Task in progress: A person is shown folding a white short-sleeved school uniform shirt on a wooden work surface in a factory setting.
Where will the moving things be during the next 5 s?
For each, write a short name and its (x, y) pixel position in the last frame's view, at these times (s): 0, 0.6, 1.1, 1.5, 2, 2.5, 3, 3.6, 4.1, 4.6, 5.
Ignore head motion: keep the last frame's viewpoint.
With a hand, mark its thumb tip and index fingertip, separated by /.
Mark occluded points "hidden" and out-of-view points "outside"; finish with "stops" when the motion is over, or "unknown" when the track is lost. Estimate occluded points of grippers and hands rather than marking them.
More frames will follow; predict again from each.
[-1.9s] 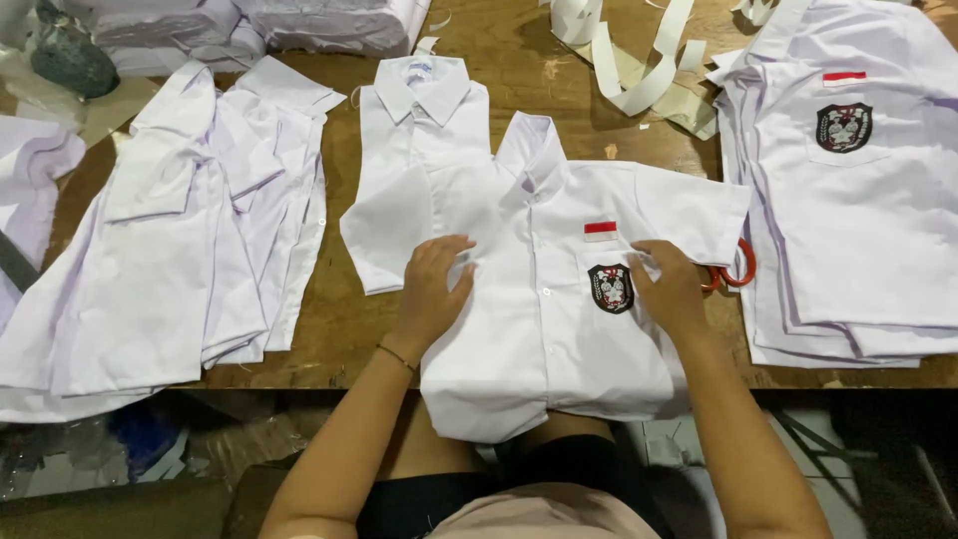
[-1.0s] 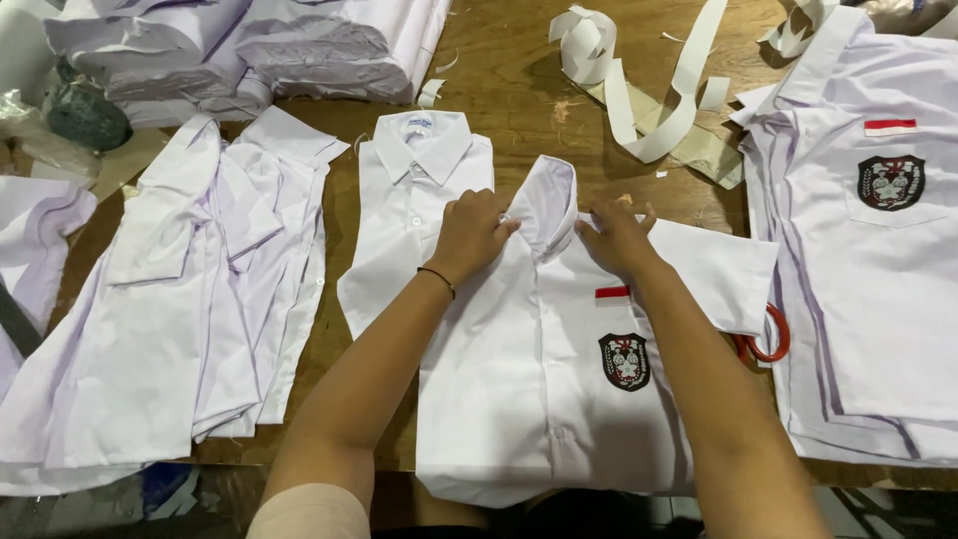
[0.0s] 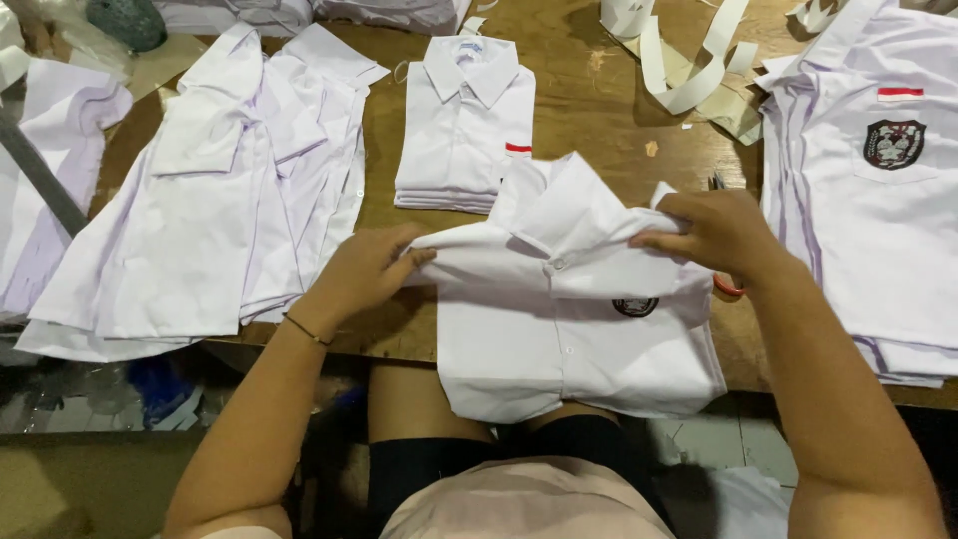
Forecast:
white short-sleeved uniform shirt: (557, 296) (530, 323) (535, 339) (541, 342) (542, 347) stops
left hand: (432, 255)/(426, 251) (435, 236)/(426, 231) (426, 274)/(422, 252) (579, 314)/(593, 278) (588, 320)/(577, 279) (587, 317)/(574, 275) (587, 320)/(564, 275) (587, 313)/(567, 268) stops
right hand: (642, 240)/(668, 221) (645, 225)/(651, 222) (647, 258)/(651, 255) (570, 308)/(577, 261) (678, 307)/(702, 280) (651, 317)/(660, 284) (547, 280)/(536, 251) (579, 210)/(585, 190) (560, 204)/(576, 177) (612, 188)/(625, 176) (602, 205)/(608, 192)

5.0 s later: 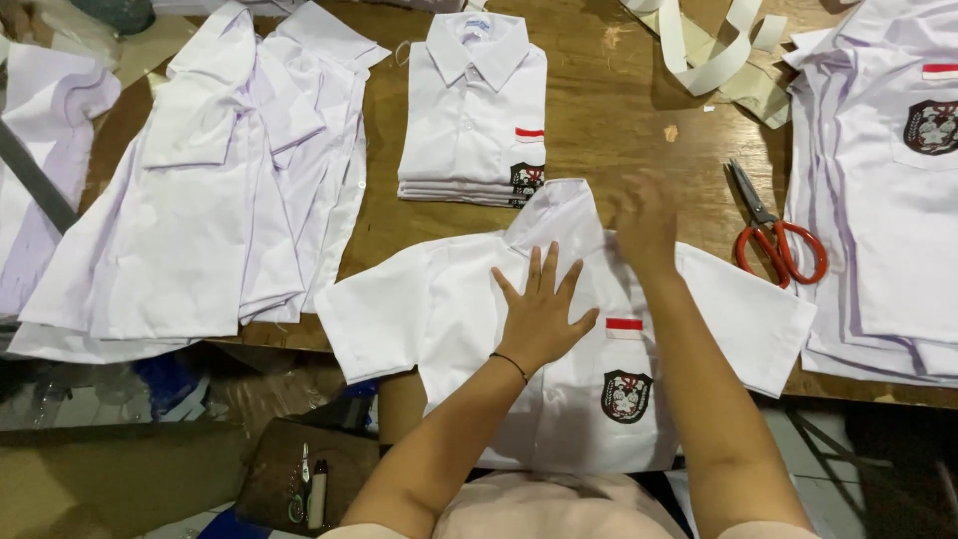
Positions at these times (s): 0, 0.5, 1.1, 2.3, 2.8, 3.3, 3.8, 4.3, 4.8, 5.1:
white short-sleeved uniform shirt: (551, 350) (549, 347) (543, 351) (507, 354) (518, 344) (521, 342) (539, 337) (542, 336) (548, 340) (550, 342)
left hand: (598, 310)/(577, 264) (498, 293)/(479, 251) (434, 321)/(432, 281) (345, 362)/(307, 348) (320, 364)/(305, 349) (401, 335)/(397, 321) (454, 319)/(448, 285) (427, 318)/(418, 280) (492, 270)/(485, 228) (510, 258)/(505, 220)
right hand: (617, 194)/(624, 180) (553, 266)/(549, 234) (544, 268)/(544, 235) (437, 318)/(424, 286) (422, 323)/(423, 287) (423, 337)/(421, 295) (494, 325)/(496, 291) (579, 315)/(585, 276) (586, 246)/(608, 208) (578, 236)/(597, 192)

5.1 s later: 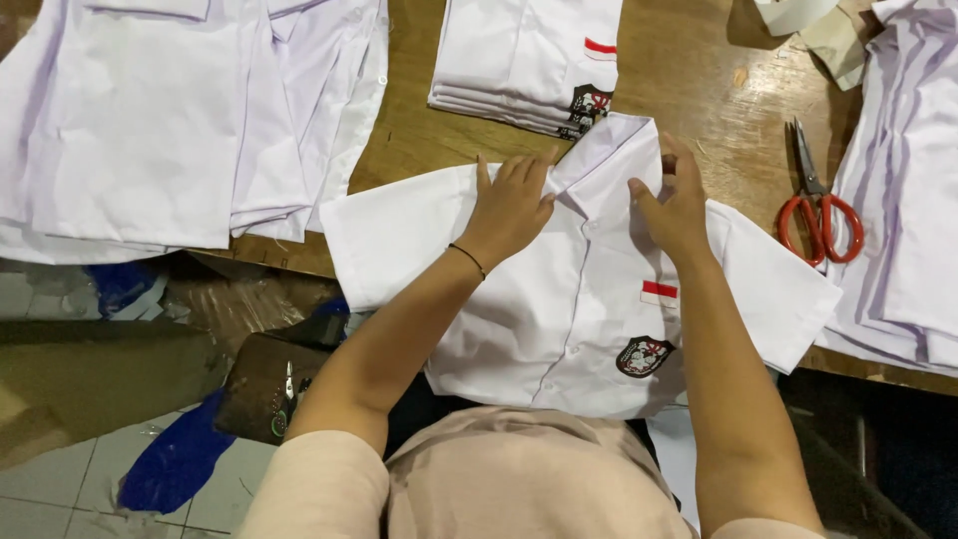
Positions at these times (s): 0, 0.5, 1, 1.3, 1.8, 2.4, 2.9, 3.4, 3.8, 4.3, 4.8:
white short-sleeved uniform shirt: (578, 293) (585, 290) (587, 308) (592, 310) (596, 315) (591, 321) (593, 322) (601, 332) stops
left hand: (551, 198)/(552, 152) (600, 183)/(597, 162) (622, 219)/(600, 198) (612, 255)/(618, 235) (629, 255)/(650, 246) (600, 221)/(618, 205) (587, 209)/(589, 211) (641, 233)/(628, 234) (620, 211)/(615, 218) (631, 205)/(635, 188) (578, 259)/(572, 224)
right hand: (632, 183)/(665, 135) (659, 197)/(683, 165) (646, 256)/(694, 201) (650, 248)/(680, 231) (653, 264)/(691, 266) (656, 258)/(654, 252) (647, 255)/(644, 257) (647, 257)/(637, 268) (650, 255)/(658, 240) (631, 294)/(670, 241) (695, 265)/(688, 234)

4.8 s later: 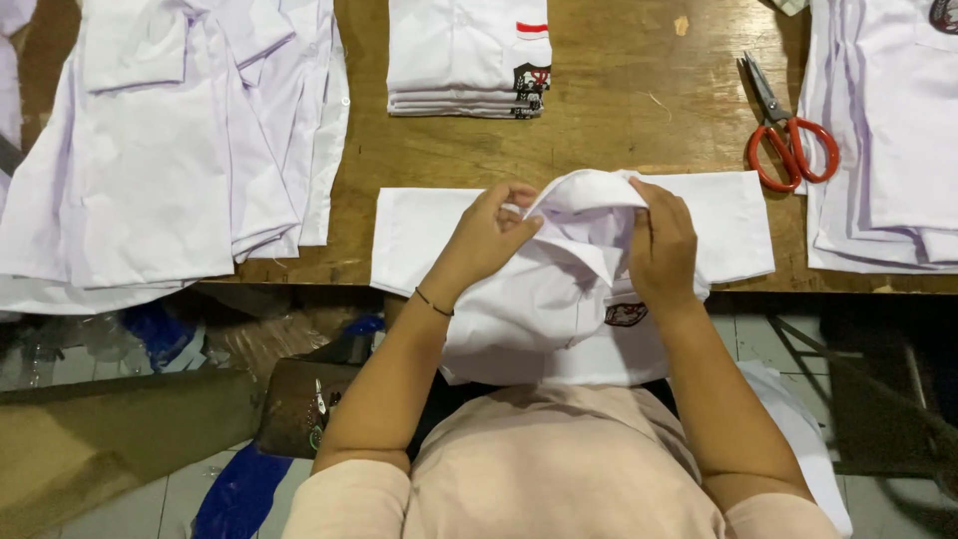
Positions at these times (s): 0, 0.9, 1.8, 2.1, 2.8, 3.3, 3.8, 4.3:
white short-sleeved uniform shirt: (578, 293) (572, 296) (568, 293) (571, 291) (569, 291) (566, 292) (561, 295) (557, 294)
left hand: (541, 225)/(532, 195) (527, 196)/(537, 192) (567, 207)/(566, 177) (549, 203)/(548, 178) (539, 210)/(552, 186) (540, 205)/(538, 188) (544, 214)/(551, 202) (531, 199)/(544, 182)
right hand: (641, 204)/(632, 179) (624, 195)/(599, 188) (597, 221)/(592, 206) (612, 202)/(612, 202) (645, 187)/(631, 182) (608, 192)/(622, 174) (584, 183)/(583, 187) (597, 186)/(596, 177)

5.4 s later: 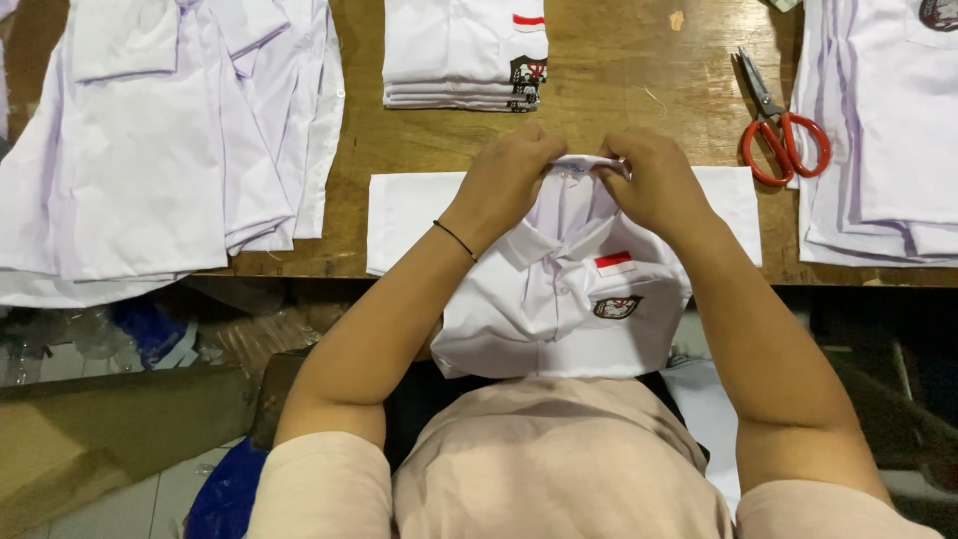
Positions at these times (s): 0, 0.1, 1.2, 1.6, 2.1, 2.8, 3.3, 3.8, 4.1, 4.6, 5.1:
white short-sleeved uniform shirt: (557, 281) (557, 281) (556, 279) (558, 278) (558, 277) (561, 277) (569, 268) (549, 267) (551, 267) (554, 257) (550, 257)
left hand: (544, 165)/(556, 160) (543, 163)/(556, 162) (508, 177)/(539, 157) (519, 155)/(537, 164) (523, 134)/(502, 175) (536, 161)/(516, 173) (493, 169)/(464, 175) (447, 182)/(418, 174) (401, 181)/(400, 170) (338, 161)/(331, 163) (492, 167)/(492, 142)
right hand: (603, 174)/(606, 166) (606, 173)/(610, 165) (634, 180)/(614, 168) (652, 177)/(629, 162) (639, 151)/(641, 172) (636, 152)/(660, 182) (656, 138)/(684, 156) (625, 155)/(638, 164) (696, 186)/(679, 160) (759, 174)/(765, 172) (633, 159)/(633, 136)

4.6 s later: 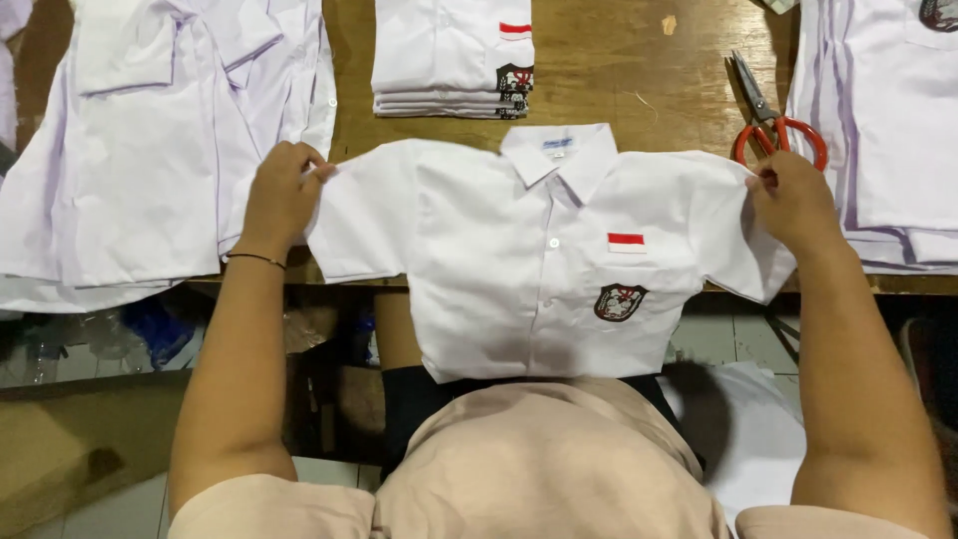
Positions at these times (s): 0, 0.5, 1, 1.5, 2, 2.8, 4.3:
left hand: (328, 169)/(321, 171) (480, 174)/(480, 149) (586, 216)/(579, 171) (577, 209)/(574, 172) (575, 214)/(568, 188) (563, 208)/(563, 183) (592, 164)/(591, 136)
right hand: (753, 179)/(760, 177) (622, 165)/(622, 142) (588, 157)/(581, 136) (564, 144)/(565, 131) (544, 141)/(544, 128) (550, 156)/(544, 135) (722, 190)/(734, 172)

